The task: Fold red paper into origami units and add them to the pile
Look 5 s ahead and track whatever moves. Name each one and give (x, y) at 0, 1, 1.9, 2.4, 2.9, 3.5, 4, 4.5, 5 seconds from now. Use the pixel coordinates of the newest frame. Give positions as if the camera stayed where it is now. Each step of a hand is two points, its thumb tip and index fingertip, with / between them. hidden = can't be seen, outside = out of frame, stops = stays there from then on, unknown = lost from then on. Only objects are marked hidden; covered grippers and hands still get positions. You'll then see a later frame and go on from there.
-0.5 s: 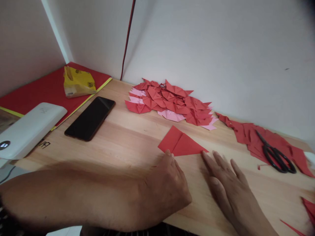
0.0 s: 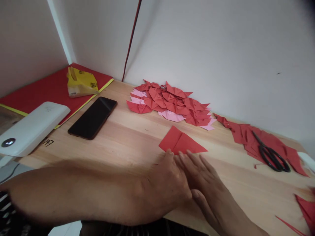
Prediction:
folded red paper sheet: (180, 142) (174, 139) (180, 142) (179, 142) (175, 141) (179, 142) (181, 143) (180, 138) (178, 140)
right hand: (190, 189)/(184, 158) (185, 163)/(176, 143) (194, 175)/(189, 152) (197, 172)/(192, 149) (189, 151)/(183, 134) (203, 171)/(199, 149) (205, 170)/(201, 149) (181, 173)/(175, 148) (190, 154)/(187, 134)

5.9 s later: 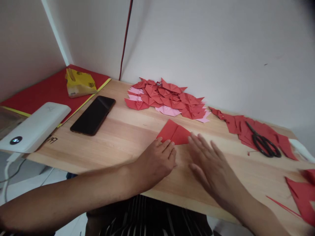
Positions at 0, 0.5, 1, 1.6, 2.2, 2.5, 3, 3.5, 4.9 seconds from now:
folded red paper sheet: (175, 133) (176, 133) (176, 134) (171, 134) (178, 139) (178, 144) (177, 143) (190, 128) (188, 135)
left hand: (177, 162)/(176, 149) (172, 158)/(177, 149) (171, 157)/(176, 150) (168, 153)/(172, 150) (165, 141)/(164, 137) (162, 136)/(167, 134) (162, 134)/(170, 123) (188, 129)/(183, 120) (191, 131)/(189, 129)
right hand: (191, 163)/(188, 141) (190, 167)/(186, 144) (201, 161)/(199, 138) (181, 145)/(176, 127) (189, 141)/(184, 131) (191, 137)/(187, 126) (183, 137)/(187, 134) (202, 126)/(200, 129) (197, 137)/(192, 143)

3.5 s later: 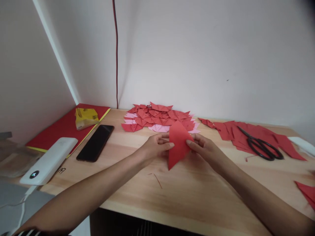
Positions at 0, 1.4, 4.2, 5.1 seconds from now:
folded red paper sheet: (178, 143) (177, 150) (162, 130) (164, 132)
black scissors: (258, 144) (258, 144) (210, 149) (195, 163)
left hand: (175, 144)/(172, 136) (176, 146)/(177, 144) (159, 127)/(160, 131) (162, 130)/(164, 133)
right hand: (186, 140)/(187, 143) (185, 151)/(184, 157) (204, 144)/(186, 154) (189, 155)/(186, 171)

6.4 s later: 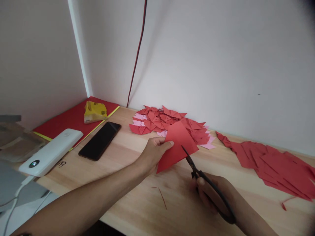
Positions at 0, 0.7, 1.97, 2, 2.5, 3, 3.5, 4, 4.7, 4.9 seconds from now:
folded red paper sheet: (177, 146) (181, 148) (184, 155) (184, 155) (184, 157) (184, 158) (186, 165) stops
black scissors: (203, 180) (207, 184) (208, 185) (208, 185) (208, 185) (207, 183) (211, 186) stops
left hand: (177, 143)/(176, 147) (181, 147)/(181, 150) (184, 151)/(185, 154) (184, 151)/(185, 154) (185, 154)/(186, 157) (185, 153)/(186, 158) (188, 158)/(190, 162) stops
right hand: (193, 175)/(196, 193) (201, 182)/(203, 200) (199, 183)/(206, 202) (199, 183)/(207, 203) (198, 179)/(206, 203) (195, 181)/(201, 196) (200, 187)/(212, 206) (201, 186)/(214, 208) (195, 183)/(204, 200) (195, 182)/(202, 198)

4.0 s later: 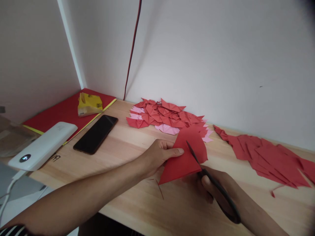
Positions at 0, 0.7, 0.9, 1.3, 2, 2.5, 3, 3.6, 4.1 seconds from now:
folded red paper sheet: (184, 158) (184, 158) (184, 159) (185, 163) (186, 164) (186, 166) (187, 171) (186, 171) (172, 148)
black scissors: (209, 178) (208, 176) (208, 176) (209, 178) (210, 179) (209, 179) (210, 179) (209, 179) (221, 165)
left hand: (187, 152)/(188, 156) (187, 151)/(188, 156) (186, 151)/(188, 156) (188, 155)/(191, 161) (188, 156)/(193, 162) (189, 158)/(193, 166) (193, 164)/(197, 173) (193, 164)/(195, 172) (177, 137)/(175, 143)
right hand: (198, 177)/(209, 198) (192, 175)/(200, 190) (192, 174)/(198, 189) (196, 176)/(208, 194) (194, 177)/(195, 186) (198, 179)/(200, 189) (199, 181)/(201, 190) (199, 178)/(197, 189) (205, 165)/(208, 172)

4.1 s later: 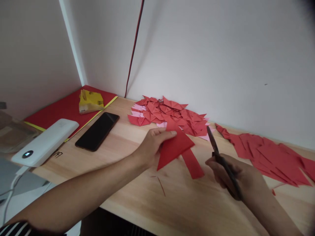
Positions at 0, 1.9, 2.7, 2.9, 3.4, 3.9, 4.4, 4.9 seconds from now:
folded red paper sheet: (175, 146) (179, 147) (184, 145) (185, 145) (186, 146) (187, 150) (194, 163) (194, 163)
black scissors: (223, 163) hidden (259, 166) stops
left hand: (179, 135)/(177, 141) (181, 137)/(181, 142) (186, 148)/(191, 150) (183, 152)/(184, 140) (188, 152)/(180, 153) (186, 156)/(181, 158) (188, 168)/(186, 171) (188, 166)/(186, 168)

